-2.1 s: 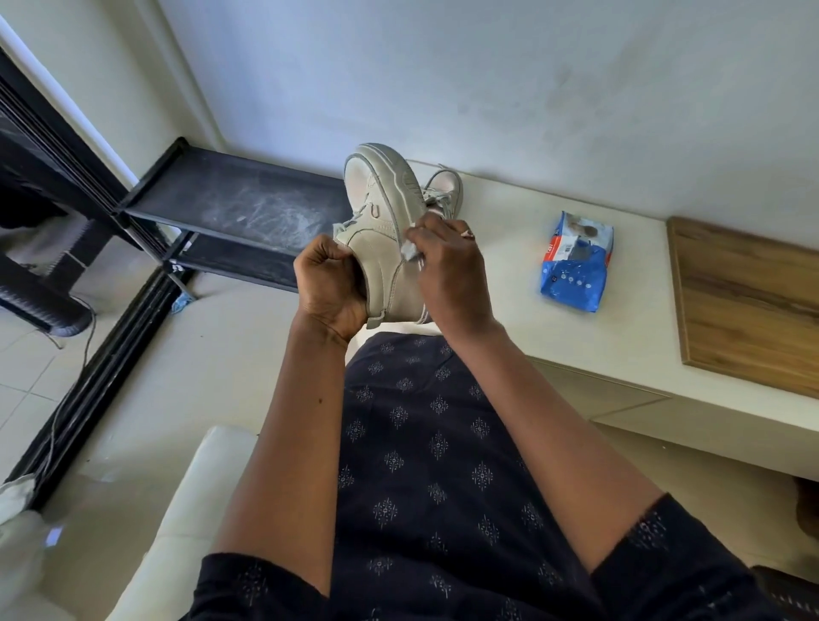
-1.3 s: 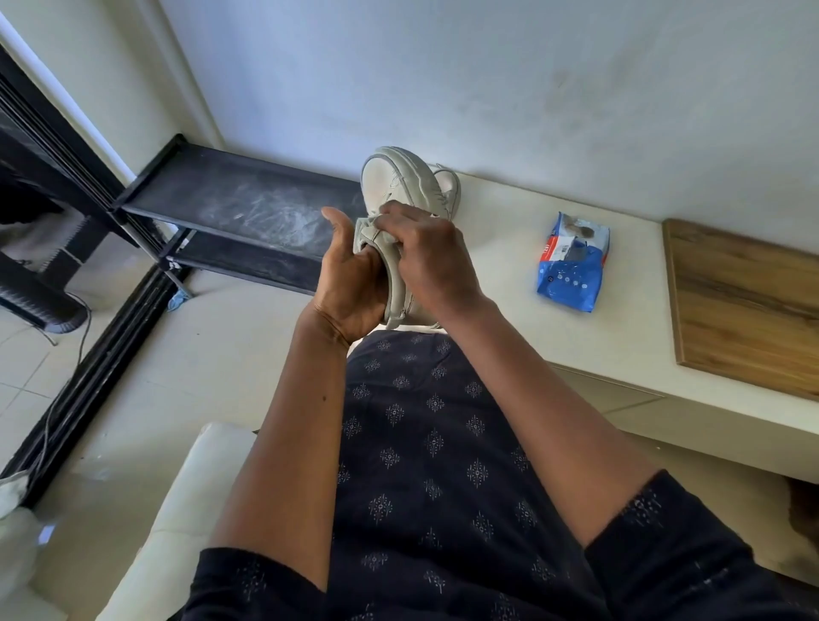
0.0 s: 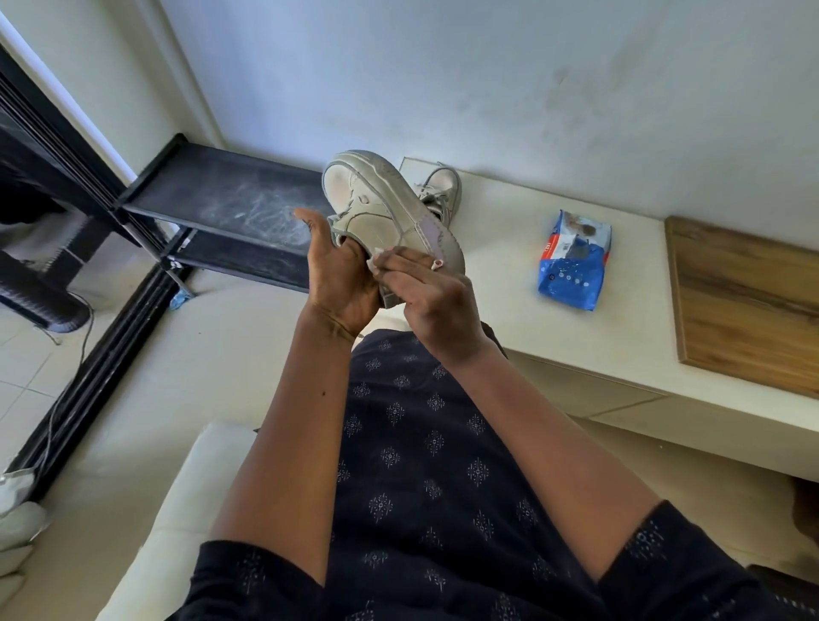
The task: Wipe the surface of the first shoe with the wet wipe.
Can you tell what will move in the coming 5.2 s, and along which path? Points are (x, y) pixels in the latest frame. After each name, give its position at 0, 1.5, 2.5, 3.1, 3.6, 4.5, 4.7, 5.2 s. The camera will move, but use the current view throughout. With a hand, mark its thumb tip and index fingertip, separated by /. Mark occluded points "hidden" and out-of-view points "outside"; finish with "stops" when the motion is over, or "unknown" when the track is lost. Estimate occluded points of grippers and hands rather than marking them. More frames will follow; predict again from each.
beige sneaker: (388, 223) (353, 200) (381, 218) (354, 210) (387, 211) (355, 215) (343, 215) (355, 219)
crumpled white wet wipe: (376, 264) (388, 242) (384, 171) (387, 257) (405, 177) (409, 253) (412, 280) (404, 229)
left hand: (308, 202)/(405, 208) (285, 186)/(383, 187) (320, 192)/(405, 201) (285, 202)/(377, 198) (327, 189)/(403, 201) (311, 215)/(367, 205) (296, 214)/(348, 201) (310, 215)/(367, 207)
right hand: (401, 254)/(380, 259) (401, 248)/(390, 226) (407, 165)/(386, 161) (407, 255)/(393, 258) (420, 164)/(415, 165) (419, 246)/(412, 252) (440, 280)/(414, 267) (414, 226)/(406, 229)

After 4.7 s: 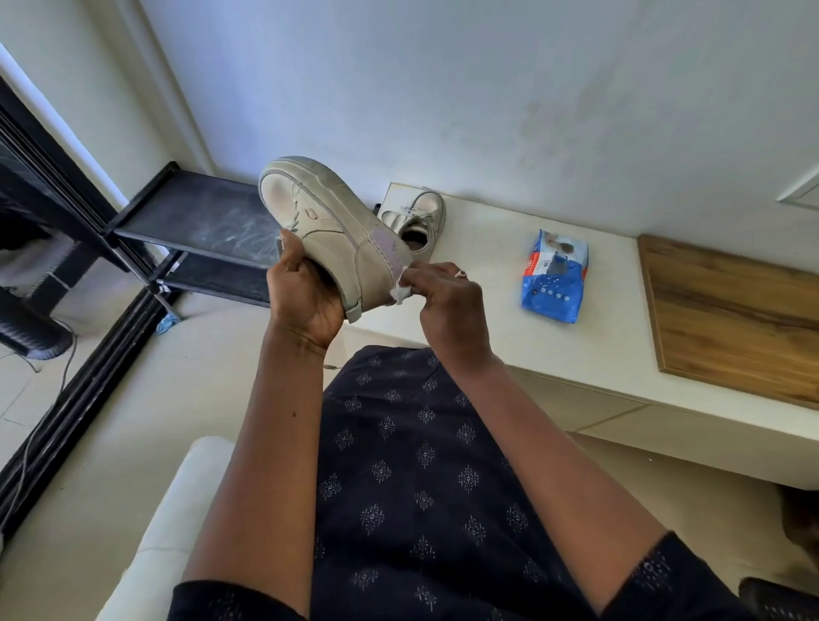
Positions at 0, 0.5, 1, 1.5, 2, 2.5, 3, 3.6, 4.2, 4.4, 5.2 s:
beige sneaker: (334, 232) (346, 236) (351, 245) (358, 223) (365, 237) (355, 232) (369, 240) (341, 218) (323, 217) (335, 226) (343, 207)
crumpled white wet wipe: (401, 292) (392, 244) (409, 270) (359, 268) (382, 287) (393, 269) (397, 268) (420, 236) (386, 219) (394, 245) (392, 251)
left hand: (289, 231)/(339, 220) (303, 231)/(357, 225) (300, 242)/(351, 229) (294, 219)/(376, 208) (281, 224)/(374, 213) (291, 217)/(382, 212) (306, 222)/(367, 223) (403, 255)/(398, 253) (400, 288)/(403, 262) (391, 276)/(387, 274) (274, 187)/(388, 189)
right hand: (427, 292)/(402, 279) (402, 241)/(394, 244) (422, 264)/(410, 263) (380, 260)/(356, 258) (409, 283)/(380, 280) (407, 266)/(398, 258) (416, 280)/(401, 259) (416, 240)/(421, 235) (400, 210)/(378, 217) (414, 247)/(389, 234) (414, 254)/(395, 224)

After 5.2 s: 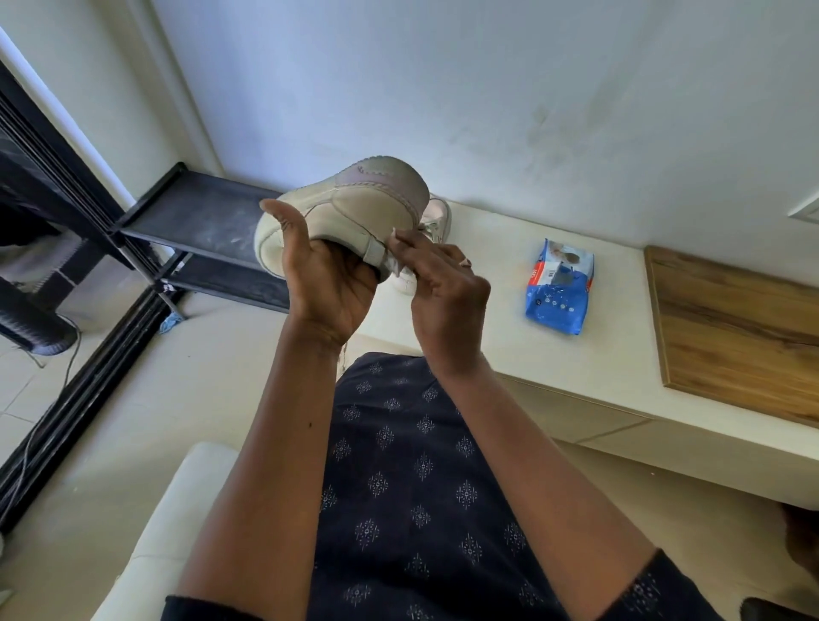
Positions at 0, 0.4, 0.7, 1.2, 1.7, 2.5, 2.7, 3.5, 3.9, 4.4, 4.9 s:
beige sneaker: (346, 218) (339, 224) (327, 222) (332, 216) (361, 223) (384, 218) (383, 223) (384, 215) (378, 227) (361, 241) (371, 245)
crumpled white wet wipe: (394, 262) (383, 225) (403, 246) (399, 196) (414, 194) (431, 238) (431, 235) (404, 230) (385, 216) (399, 225) (401, 231)
left hand: (276, 197)/(391, 200) (305, 208)/(409, 209) (300, 205)/(409, 211) (371, 215)/(442, 224) (304, 202)/(414, 191) (315, 211)/(385, 209) (319, 203)/(377, 218) (330, 210)/(405, 205) (344, 215)/(403, 203) (397, 218)/(435, 248) (429, 297)/(412, 297)
right hand: (416, 265)/(398, 235) (400, 224)/(392, 229) (423, 242)/(404, 239) (398, 179)/(389, 181) (433, 181)/(419, 192) (419, 253)/(428, 224) (415, 241)/(421, 211) (429, 234)/(411, 227) (409, 217)/(383, 203) (412, 223)/(398, 227) (416, 219)/(392, 229)

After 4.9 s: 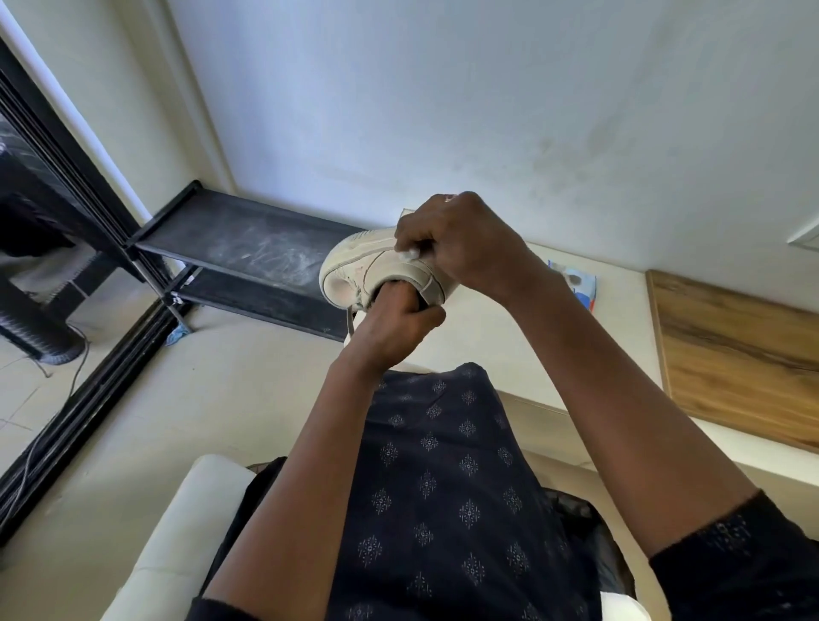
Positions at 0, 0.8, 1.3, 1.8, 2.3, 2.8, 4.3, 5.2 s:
beige sneaker: (381, 265) (375, 249) (364, 241) (384, 259) (395, 263) (399, 262) (398, 276) (417, 258)
crumpled white wet wipe: (411, 252) (354, 242) (366, 271) (369, 272) (375, 267) (378, 287) (428, 261) (444, 248)
left hand: (437, 316)/(420, 315) (284, 217)/(402, 209) (261, 228)/(390, 213) (293, 229)/(406, 236) (304, 234)/(421, 233) (266, 243)/(368, 218) (450, 310)/(454, 300) (447, 306)/(456, 288)
right hand: (426, 242)/(402, 251) (382, 227)/(353, 217) (388, 268)/(367, 261) (385, 256)/(363, 258) (388, 250)/(360, 248) (408, 280)/(380, 270) (433, 240)/(399, 252) (483, 241)/(450, 228)

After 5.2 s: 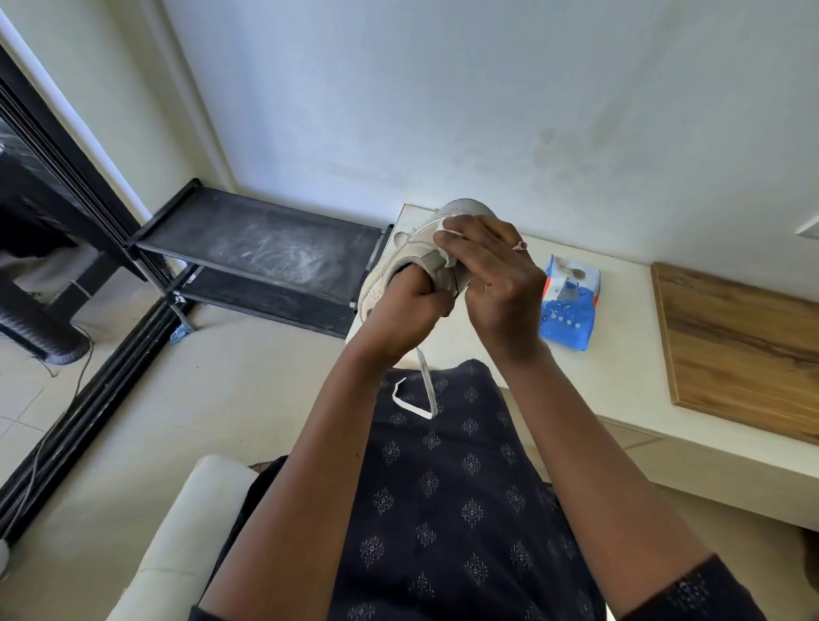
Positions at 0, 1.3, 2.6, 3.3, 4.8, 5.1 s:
beige sneaker: (417, 256) (401, 251) (392, 252) (394, 253) (399, 234) (387, 246)
crumpled white wet wipe: (444, 246) (406, 268) (392, 270) (419, 283) (419, 201) (405, 210)
left hand: (448, 305)/(457, 287) (337, 198)/(424, 213) (275, 220)/(399, 212) (354, 221)/(400, 224) (417, 274)/(424, 237) (407, 256)/(411, 225)
right hand: (484, 238)/(450, 225) (438, 255)/(411, 244) (417, 254)/(393, 241) (436, 285)/(423, 274) (446, 198)/(424, 194) (432, 213)/(416, 201)

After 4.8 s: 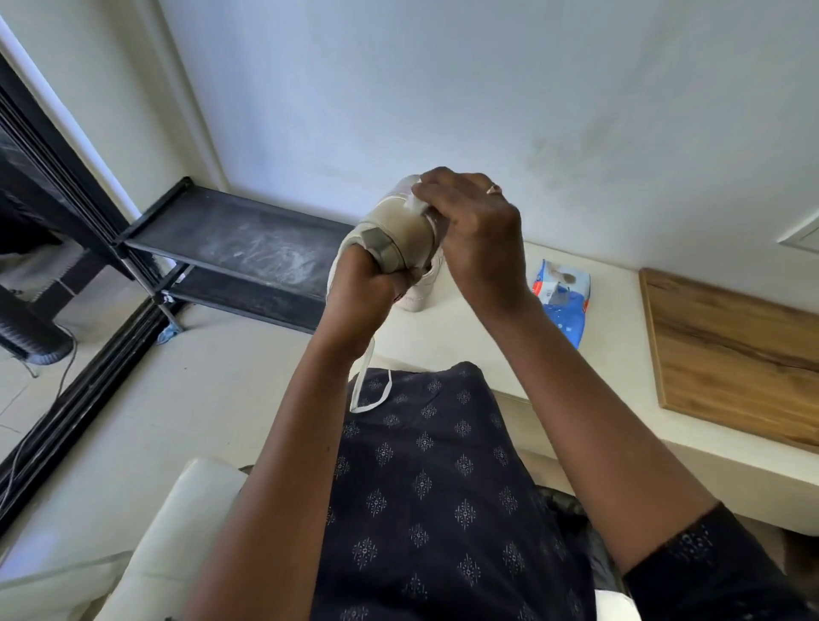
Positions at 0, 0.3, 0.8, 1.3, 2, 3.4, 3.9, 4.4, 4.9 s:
beige sneaker: (395, 236) (384, 247) (359, 245) (359, 256) (360, 248) (356, 256) (362, 255) (355, 239) (359, 229)
crumpled white wet wipe: (416, 202) (402, 212) (399, 257) (354, 230) (337, 235) (369, 224) (403, 228) (411, 221) (347, 195)
left hand: (413, 275)/(420, 238) (403, 257)/(407, 226) (351, 235)/(362, 219) (267, 222)/(366, 215) (288, 227)/(363, 219) (296, 250)/(336, 228) (305, 249)/(337, 227) (295, 235)/(330, 212) (317, 220)/(355, 204)
right hand: (443, 201)/(421, 196) (429, 215)/(413, 203) (420, 276)/(403, 245) (391, 239)/(363, 221) (364, 244)/(340, 228) (397, 247)/(372, 212) (415, 245)/(397, 241) (424, 250)/(399, 221) (350, 223)/(337, 207)

